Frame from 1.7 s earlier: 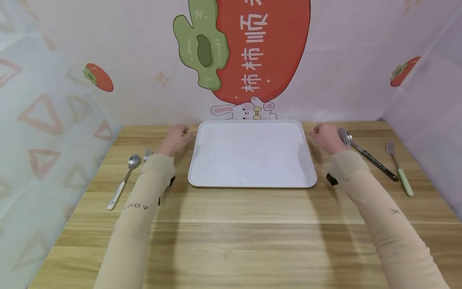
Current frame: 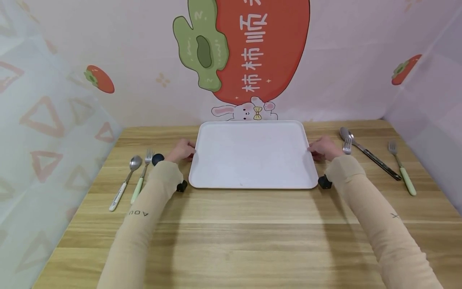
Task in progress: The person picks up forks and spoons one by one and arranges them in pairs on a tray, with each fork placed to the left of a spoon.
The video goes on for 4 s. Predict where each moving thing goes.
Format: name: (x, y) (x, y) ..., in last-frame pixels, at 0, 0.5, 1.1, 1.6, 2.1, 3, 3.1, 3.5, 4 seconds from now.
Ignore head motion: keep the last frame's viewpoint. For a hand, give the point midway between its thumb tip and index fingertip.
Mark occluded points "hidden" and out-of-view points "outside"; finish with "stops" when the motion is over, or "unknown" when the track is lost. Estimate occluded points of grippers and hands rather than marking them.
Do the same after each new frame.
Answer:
white rectangular tray: (253, 153) (253, 158) (254, 168) (255, 176) (256, 183) (256, 195) stops
left hand: (191, 150) (190, 156) (189, 164) (188, 172) (187, 178) (185, 191) stops
right hand: (306, 150) (308, 156) (311, 166) (313, 173) (315, 180) (319, 192) stops

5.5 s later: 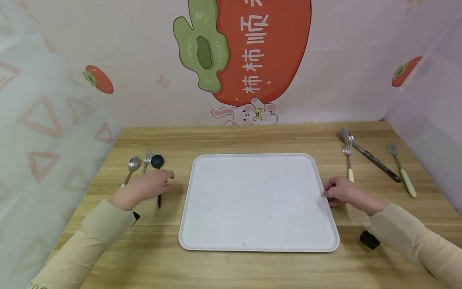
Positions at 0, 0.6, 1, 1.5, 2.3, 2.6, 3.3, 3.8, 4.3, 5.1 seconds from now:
green-handled fork: (144, 172) (144, 172) (144, 172) (144, 172) (142, 179) (143, 180) (147, 182) (158, 184) (169, 186) (186, 189)
left hand: (169, 184) (153, 178) (146, 178) (139, 181) (136, 184) (137, 187) (141, 188) (150, 189) (159, 193) (174, 197)

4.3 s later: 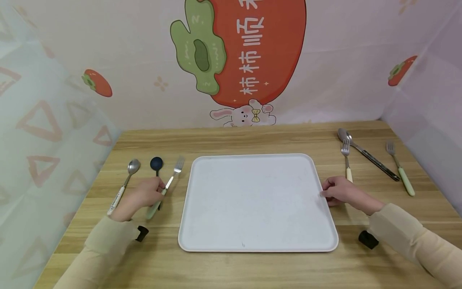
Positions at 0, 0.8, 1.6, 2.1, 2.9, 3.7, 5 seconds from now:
green-handled fork: (167, 187) (183, 189) (195, 193) (199, 196) stops
left hand: (158, 195) (173, 199) (188, 203) (193, 205) (196, 205) (196, 205) (171, 182)

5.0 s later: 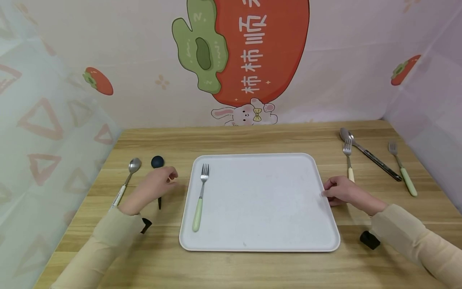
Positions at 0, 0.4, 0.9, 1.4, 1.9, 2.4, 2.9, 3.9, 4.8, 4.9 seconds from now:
black spoon: (159, 181) (159, 181) (159, 181) (159, 181) (159, 180) (157, 182) (157, 183) (175, 182) (190, 184) (191, 184)
left hand: (173, 182) (161, 175) (153, 176) (152, 178) (153, 181) (152, 181) (153, 184) (172, 183) (186, 185) (187, 186)

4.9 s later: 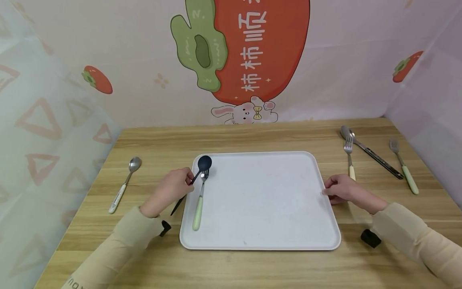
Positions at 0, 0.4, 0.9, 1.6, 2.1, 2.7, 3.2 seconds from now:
black spoon: (191, 183) (200, 189) (213, 191) (215, 194) stops
left hand: (187, 184) (197, 188) (209, 190) (210, 193) (210, 193) (206, 189) (187, 183)

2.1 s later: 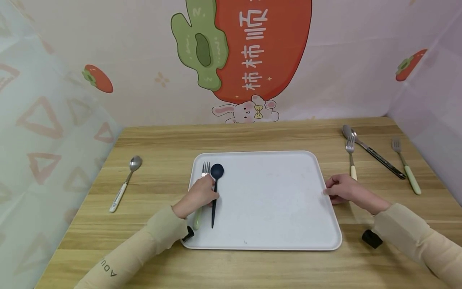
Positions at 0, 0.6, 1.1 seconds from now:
left hand: (210, 192) (207, 188) (187, 182)

